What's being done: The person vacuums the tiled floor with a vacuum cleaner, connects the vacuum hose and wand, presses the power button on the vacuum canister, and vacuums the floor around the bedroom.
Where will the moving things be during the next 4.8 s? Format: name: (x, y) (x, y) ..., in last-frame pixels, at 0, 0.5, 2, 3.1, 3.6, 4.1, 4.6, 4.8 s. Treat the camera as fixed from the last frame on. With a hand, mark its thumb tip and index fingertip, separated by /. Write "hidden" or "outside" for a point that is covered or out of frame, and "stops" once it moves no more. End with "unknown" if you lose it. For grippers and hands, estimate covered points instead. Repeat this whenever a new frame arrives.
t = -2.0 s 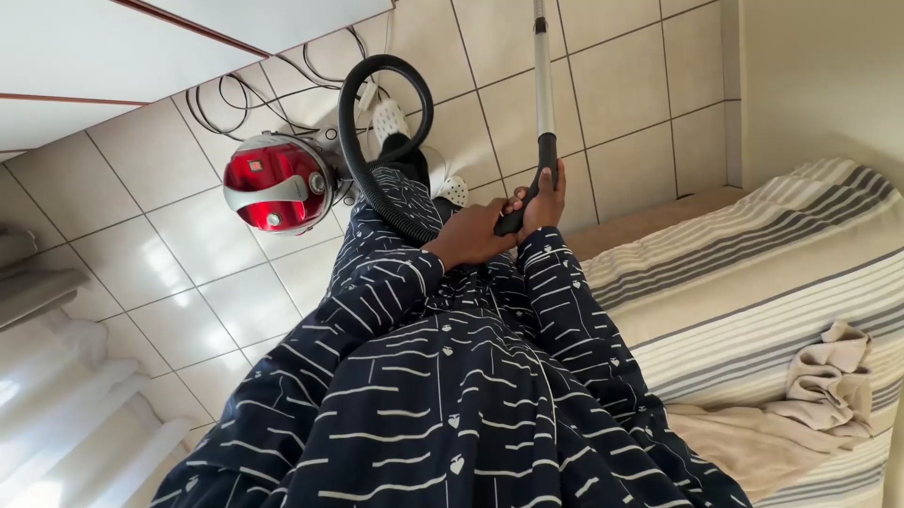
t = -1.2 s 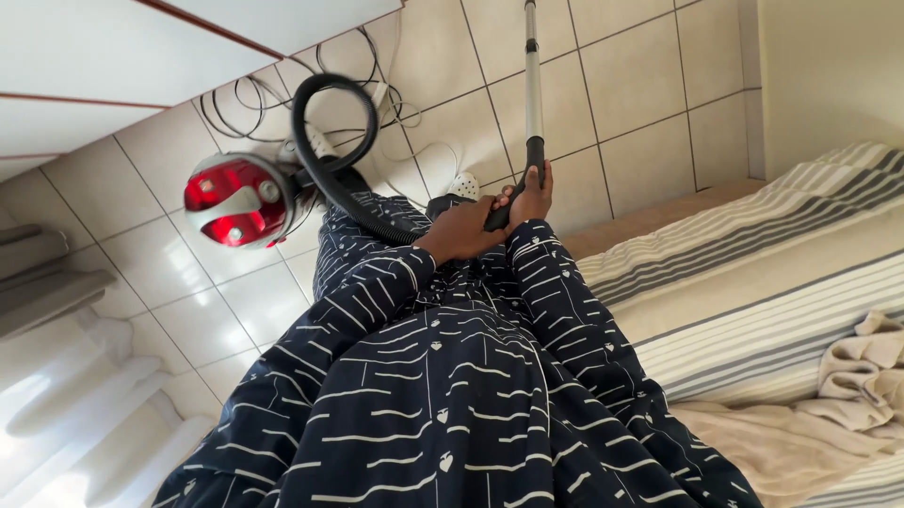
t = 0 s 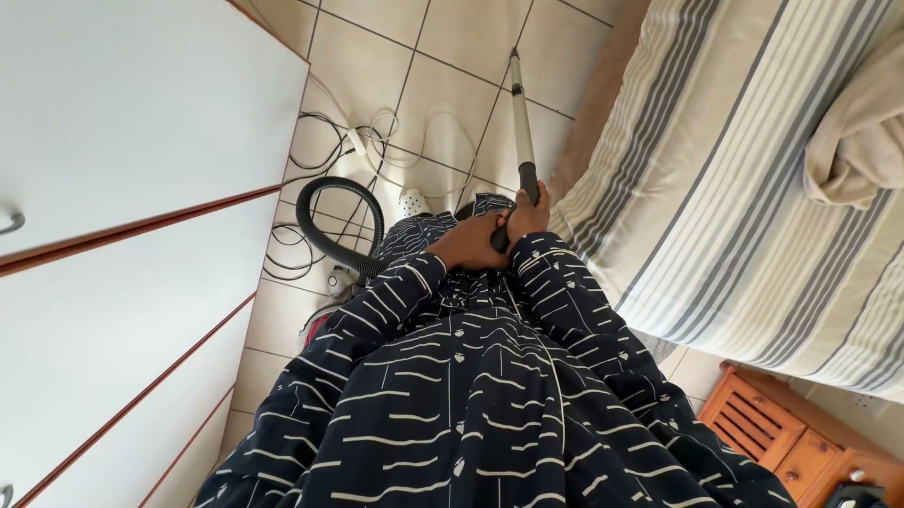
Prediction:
silver vacuum wand with black handle and hose: (524, 145) (537, 192) (554, 219) (451, 198) (437, 173) (443, 176) (448, 161) (455, 150)
left hand: (510, 262)/(497, 223) (561, 269)/(548, 237) (523, 326)/(527, 264) (477, 284)/(453, 229) (461, 270)/(436, 211) (460, 271)/(444, 215) (468, 252)/(449, 201) (484, 241)/(457, 191)
right hand: (522, 191)/(538, 179) (546, 236)/(550, 221) (530, 255)/(545, 249) (471, 247)/(485, 238) (449, 218)/(460, 206) unknown

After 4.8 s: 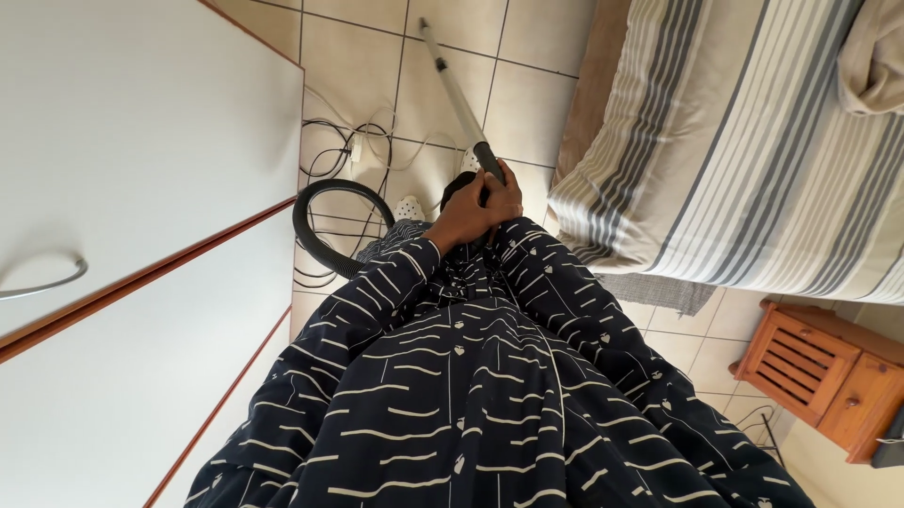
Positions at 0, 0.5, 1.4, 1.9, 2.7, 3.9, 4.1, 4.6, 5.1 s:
silver vacuum wand with black handle and hose: (472, 127) (482, 87) (489, 39) (487, 13) (517, 13) outside outside outside (530, 8)
left hand: (517, 212)/(478, 169) (531, 169)/(489, 131) (540, 123)/(508, 104) (537, 96)/(509, 92) (542, 102)/(512, 103) (524, 94)/(482, 83) (488, 86)/(433, 93) (474, 93)/(453, 104) (512, 149)/(490, 160)

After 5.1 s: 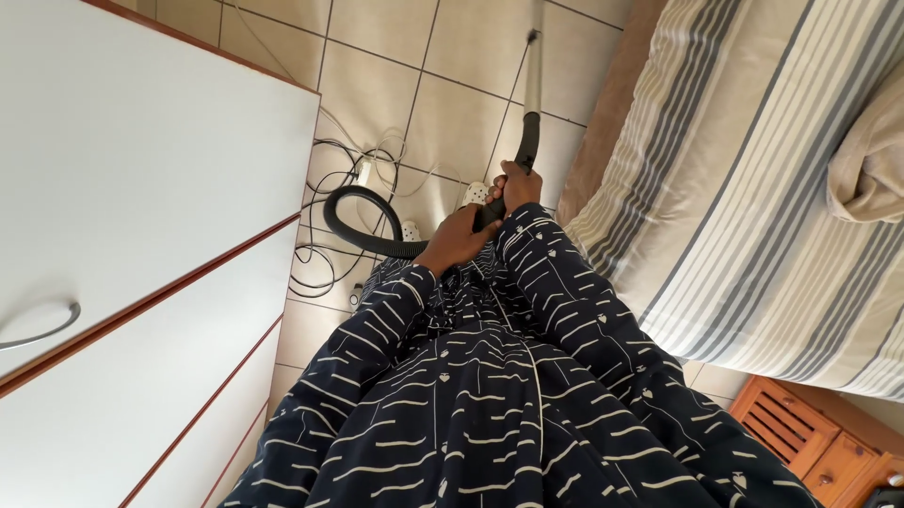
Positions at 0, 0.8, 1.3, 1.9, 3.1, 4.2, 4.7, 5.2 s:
silver vacuum wand with black handle and hose: (533, 96) (547, 109) (567, 101) (583, 96) (495, 200) (515, 282) (525, 329) (507, 345)
left hand: (499, 224)/(479, 227) (504, 235)/(495, 221) (520, 238)/(508, 221) (527, 234)/(516, 215) (492, 331)/(478, 282) (503, 398)/(505, 328) (545, 428)/(534, 372) (541, 443)/(524, 379)
right hand: (504, 161)/(504, 168) (517, 174)/(517, 184) (544, 171)/(545, 174) (551, 167)/(551, 169) (490, 259)/(494, 268) (522, 310)/(507, 324) (539, 358)/(522, 358) (527, 374)/(515, 376)

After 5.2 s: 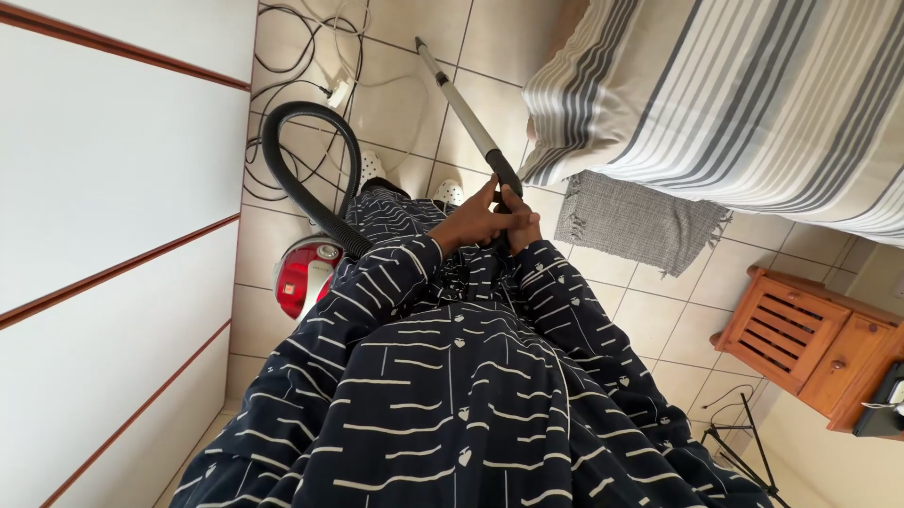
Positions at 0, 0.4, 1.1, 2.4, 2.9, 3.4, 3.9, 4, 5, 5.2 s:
silver vacuum wand with black handle and hose: (482, 137) (468, 141) (412, 93) (375, 62) (421, 131) (431, 120) (362, 104) (352, 95) (376, 108) (390, 84)
left hand: (527, 219)/(504, 179) (519, 220)/(488, 184) (474, 175)/(436, 139) (456, 123)/(406, 101) (506, 164)/(454, 155) (524, 168)/(470, 153) (467, 153)/(419, 146) (461, 148)/(412, 142) (481, 92)/(455, 126) (499, 95)/(471, 125)
right hand: (508, 188)/(496, 201) (498, 185)/(485, 197) (444, 145)/(427, 158) (417, 103)/(407, 111) (466, 150)/(461, 165) (481, 150)/(482, 172) (417, 122)/(428, 148) (409, 114)/(420, 141) (445, 124)/(459, 111) (450, 113)/(467, 104)

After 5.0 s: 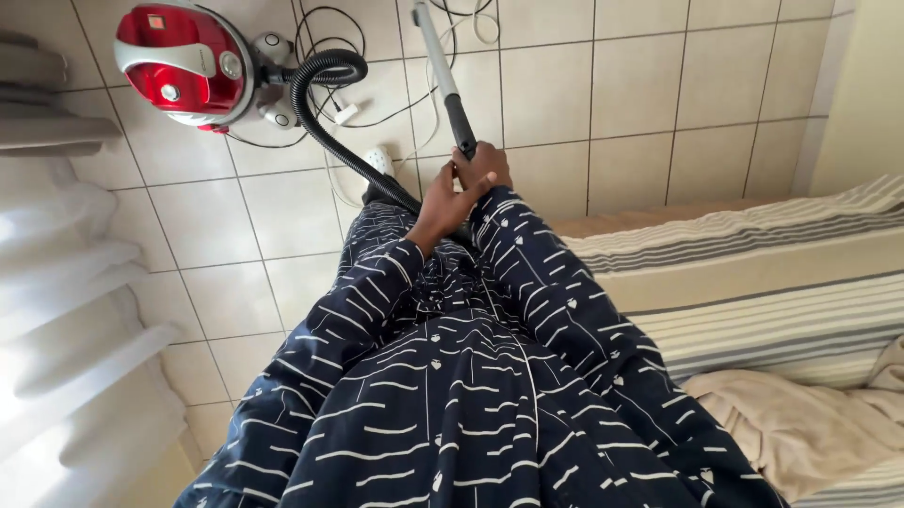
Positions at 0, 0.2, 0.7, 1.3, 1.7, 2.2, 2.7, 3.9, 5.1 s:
silver vacuum wand with black handle and hose: (445, 79) (471, 87) (487, 105) (496, 89) (474, 96) (437, 88) (385, 120) (127, 139) (165, 205)
left hand: (493, 177)/(456, 165) (496, 195)/(462, 179) (513, 207)/(484, 179) (499, 211)/(475, 177) (497, 212)/(473, 183) (490, 180)/(476, 167) (448, 178)/(438, 167) (208, 158)/(231, 167) (235, 187)/(245, 187)
right hand: (454, 154)/(470, 163) (466, 156)/(478, 169) (491, 165)/(486, 181) (493, 149)/(486, 170) (483, 156)/(481, 171) (471, 160)/(472, 178) (426, 179)/(438, 201) (290, 216)/(292, 203) (312, 191)/(296, 167)

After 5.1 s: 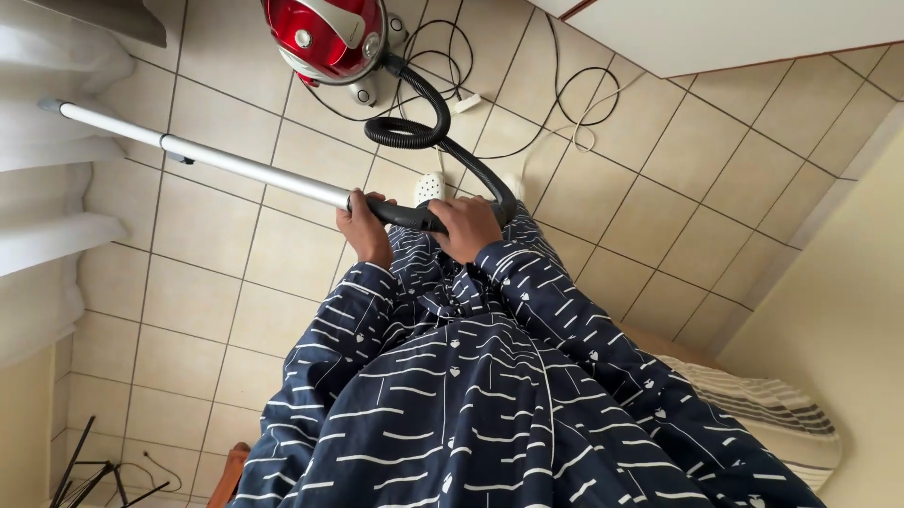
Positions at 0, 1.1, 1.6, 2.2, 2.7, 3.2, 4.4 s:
silver vacuum wand with black handle and hose: (290, 182) (464, 277) (439, 273) (444, 218) (438, 235) (445, 241) (439, 264)
left hand: (356, 190)/(361, 193) (526, 262)/(521, 262) (501, 253)/(500, 250) (493, 216)/(491, 207) (481, 233)/(474, 223) (490, 242)/(486, 233) (482, 259)/(476, 251)
right hand: (432, 234)/(429, 208) (602, 280)/(599, 260) (574, 252)/(568, 233) (540, 236)/(524, 206) (524, 256)/(508, 229) (533, 259)/(518, 233) (523, 275)/(507, 250)

